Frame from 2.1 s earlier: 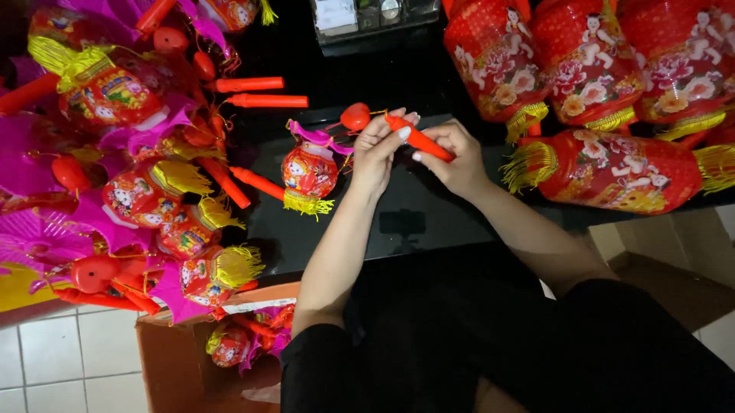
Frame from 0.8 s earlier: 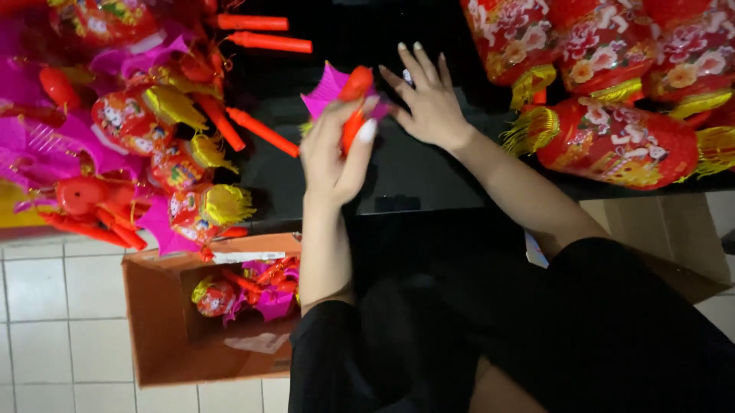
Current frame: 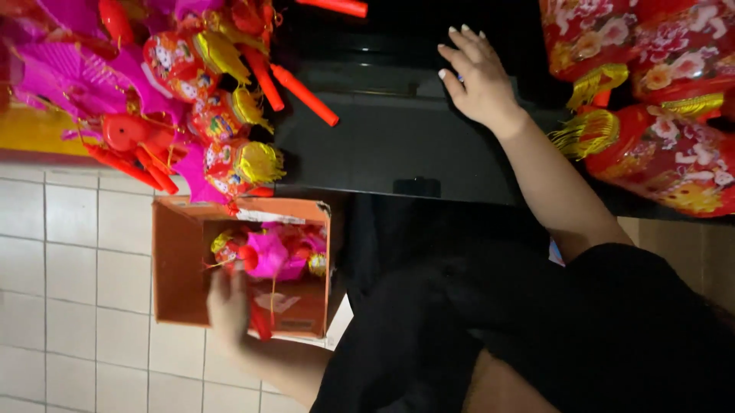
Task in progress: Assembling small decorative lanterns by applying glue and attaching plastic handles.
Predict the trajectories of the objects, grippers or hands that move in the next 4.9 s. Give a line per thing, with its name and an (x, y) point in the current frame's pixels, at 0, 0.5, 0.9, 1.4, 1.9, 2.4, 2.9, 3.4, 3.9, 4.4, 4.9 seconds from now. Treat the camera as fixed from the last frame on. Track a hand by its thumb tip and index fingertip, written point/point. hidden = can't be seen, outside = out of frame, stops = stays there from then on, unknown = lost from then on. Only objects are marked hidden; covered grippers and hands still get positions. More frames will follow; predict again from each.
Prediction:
small red lantern with pink canopy: (271, 252) (303, 227) stops
small red lantern with pink canopy: outside outside outside outside outside outside (436, 98) (430, 92) (423, 82) (409, 67) (404, 72)
red plastic handle tube: outside outside outside outside outside outside (387, 83) (401, 154) (388, 140) (390, 138) (390, 146)
left hand: (237, 264)/(242, 278) (303, 211)/(292, 186) outside outside outside outside (388, 51)/(400, 29) (395, 56)/(407, 44) (384, 44)/(392, 34) (360, 35)/(362, 23) (363, 39)/(367, 24)
right hand: (442, 70)/(439, 43) (445, 72)/(441, 46) (444, 67)/(443, 38) (444, 64)/(445, 37) (444, 63)/(444, 36) (443, 63)/(445, 36) (457, 50)/(463, 37) (451, 115)/(435, 60) (424, 134)/(424, 133) (432, 148)/(414, 131) (503, 134)/(435, 83)

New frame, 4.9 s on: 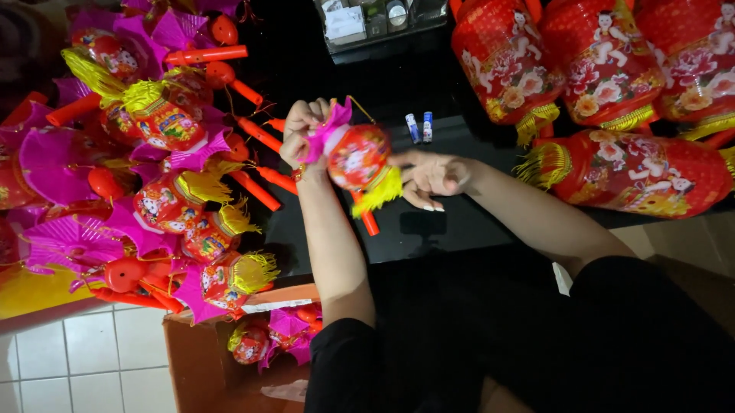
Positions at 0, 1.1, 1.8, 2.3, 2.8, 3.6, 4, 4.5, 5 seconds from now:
small red lantern with pink canopy: (357, 157) (375, 136) (392, 151) (401, 144) (419, 153) (355, 97) (334, 162) (318, 178) (327, 170)
red plastic handle tube: (366, 216) (364, 207) (364, 217) (360, 202) (373, 218) (409, 195) (428, 154) (417, 160) (416, 163)
left hand: (316, 137)/(316, 125) (326, 128)/(324, 122) (304, 142)/(331, 90) (323, 113)/(332, 82) (395, 192)/(422, 104) (377, 134)/(362, 105) (361, 169)/(317, 148) (429, 206)/(405, 215) (387, 121)/(410, 104)
right hand: (460, 188)/(387, 159) (423, 140)/(416, 135) (389, 192)/(399, 115) (418, 171)/(394, 161) (435, 136)/(408, 166) (404, 176)/(374, 168) (421, 138)/(402, 131) (407, 135)/(396, 137) (405, 141)/(386, 146)

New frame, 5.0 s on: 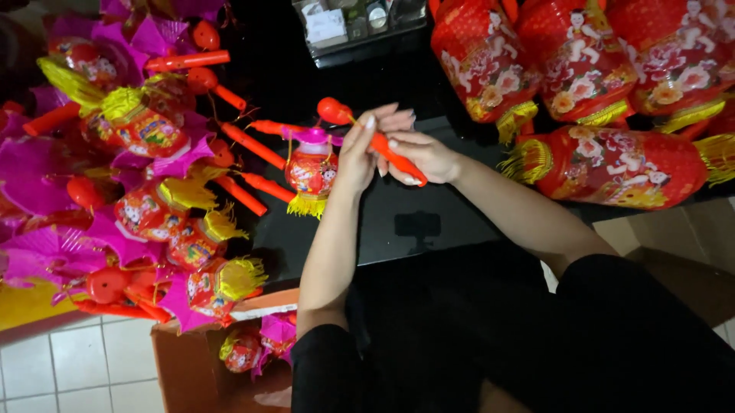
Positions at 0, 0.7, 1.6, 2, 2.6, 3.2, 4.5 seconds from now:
small red lantern with pink canopy: (311, 171) (301, 162) (297, 163) (296, 163) (290, 165) stops
red plastic handle tube: (402, 163) (406, 162) (405, 169) (404, 168) (380, 150) (390, 140) (388, 141)
left hand: (370, 121)/(393, 104) (378, 144)/(393, 124) (378, 170)/(390, 141) (376, 169)/(384, 144) (358, 154)/(363, 129) (352, 149)/(350, 128) (346, 139)/(346, 120)
right hand: (389, 141)/(371, 147) (396, 149)/(384, 156) (391, 156)/(393, 181) (388, 151)/(405, 185) (389, 153)/(387, 162) (402, 133)/(411, 157) (397, 147)/(405, 141)

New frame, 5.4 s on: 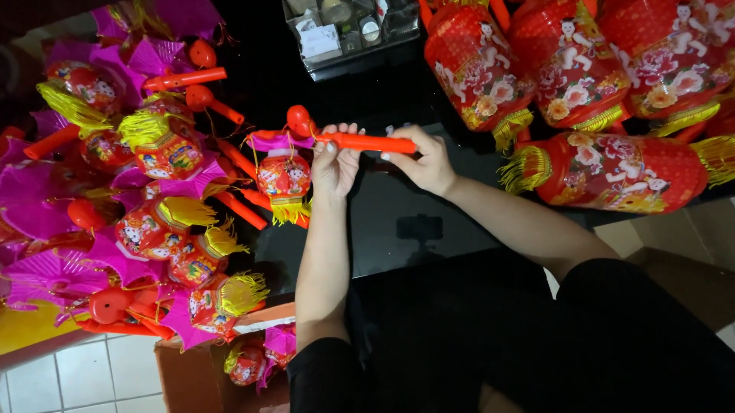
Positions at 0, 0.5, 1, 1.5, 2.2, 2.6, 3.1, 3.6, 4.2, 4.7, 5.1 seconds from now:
red plastic handle tube: (380, 143) (381, 143) (383, 145) (382, 139) (391, 128) (367, 131) (359, 139) (361, 140) (375, 149) (375, 155) (380, 155)
blue and white battery: (404, 132) (404, 132) (404, 132) (404, 132) (404, 132) (397, 139) (391, 145) (385, 129) (404, 118) (392, 132) (400, 134)
left hand: (336, 144)/(334, 125) (338, 142)/(336, 124) (342, 141)/(340, 125) (345, 139)/(342, 123) (338, 123)/(347, 123) (362, 134)/(355, 123) (361, 130)/(353, 130) (361, 131)/(355, 132) (380, 148)/(370, 143) (385, 158)/(369, 151) (389, 161)/(373, 156)
right hand: (385, 152)/(388, 137) (386, 150)/(387, 140) (388, 146)/(392, 150) (395, 135)/(390, 141) (406, 133)/(408, 125) (379, 161)/(377, 131) (385, 151)/(383, 137) (394, 137)/(379, 116) (411, 120)/(419, 98) (411, 121)/(422, 102) (416, 125)/(424, 106)

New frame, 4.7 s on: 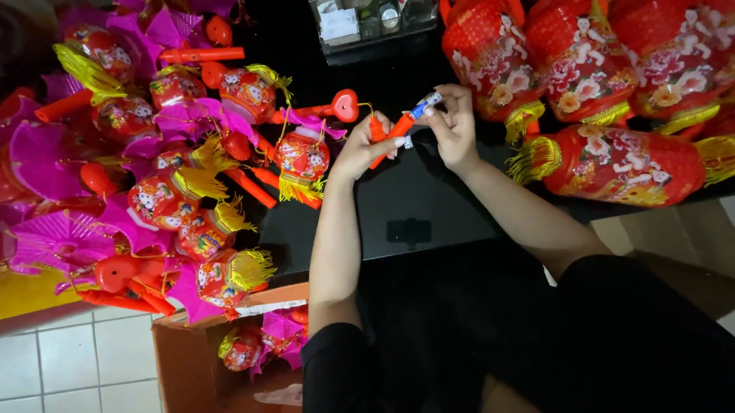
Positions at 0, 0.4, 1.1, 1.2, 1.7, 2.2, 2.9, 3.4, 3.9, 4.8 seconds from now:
red plastic handle tube: (392, 139) (397, 140) (383, 124) (382, 123) (392, 129) (398, 128) (404, 134) (401, 118) (401, 126) (412, 126)
blue and white battery: (408, 141) (408, 141) (408, 141) (416, 124) (447, 86) (443, 87) (439, 106) (415, 90) (382, 98) hidden
left hand: (401, 143)/(386, 134) (405, 146)/(389, 140) (391, 125)/(372, 126) (390, 123)/(374, 126) (400, 133)/(381, 131) (404, 138)/(384, 134) (411, 144)/(390, 139) (402, 125)/(391, 127) (361, 104)/(365, 105) (394, 120)/(389, 102)
right hand: (431, 107)/(443, 89) (434, 110)/(444, 93) (405, 129)/(413, 107) (397, 144)/(403, 114) (440, 100)/(449, 83) (435, 105)/(446, 91) (419, 127)/(417, 103) (401, 142)/(410, 94) (406, 135)/(396, 110) (411, 138)/(417, 125)

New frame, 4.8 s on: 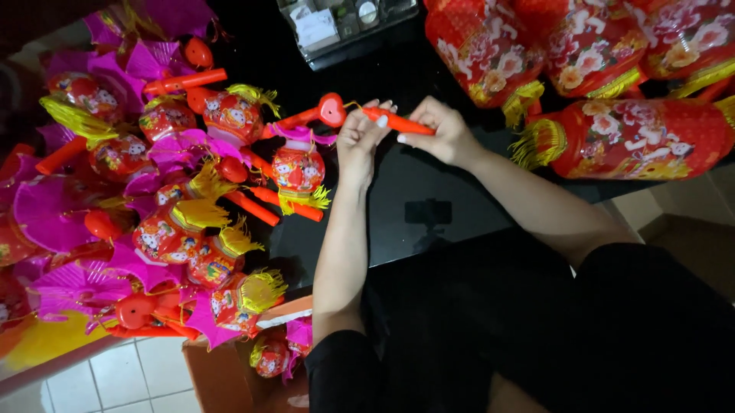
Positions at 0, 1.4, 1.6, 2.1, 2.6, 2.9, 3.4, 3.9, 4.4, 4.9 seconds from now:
small red lantern with pink canopy: (299, 168) (303, 156) (301, 154) (307, 148) (315, 139) (326, 134) (331, 101) (381, 106) (400, 143) (382, 133)
red plastic handle tube: (404, 125) (403, 131) (400, 130) (410, 142) (418, 151) (430, 137) (433, 137) (427, 121) (436, 119) (430, 117)
left hand: (384, 122)/(377, 103) (394, 129)/(382, 109) (391, 132)/(381, 111) (392, 133)/(383, 109) (398, 148)/(391, 119) (355, 178)/(389, 128) (290, 119)/(273, 108) (361, 121)/(350, 105) (371, 131)/(376, 118) (364, 139)/(357, 106)
right hand: (405, 137)/(409, 123) (402, 145)/(403, 123) (404, 134)/(400, 136) (401, 140)/(400, 131) (412, 130)/(421, 161) (424, 123)/(414, 145) (426, 123)/(415, 142) (417, 111)/(411, 109) (434, 101)/(419, 99) (431, 93)/(414, 94)

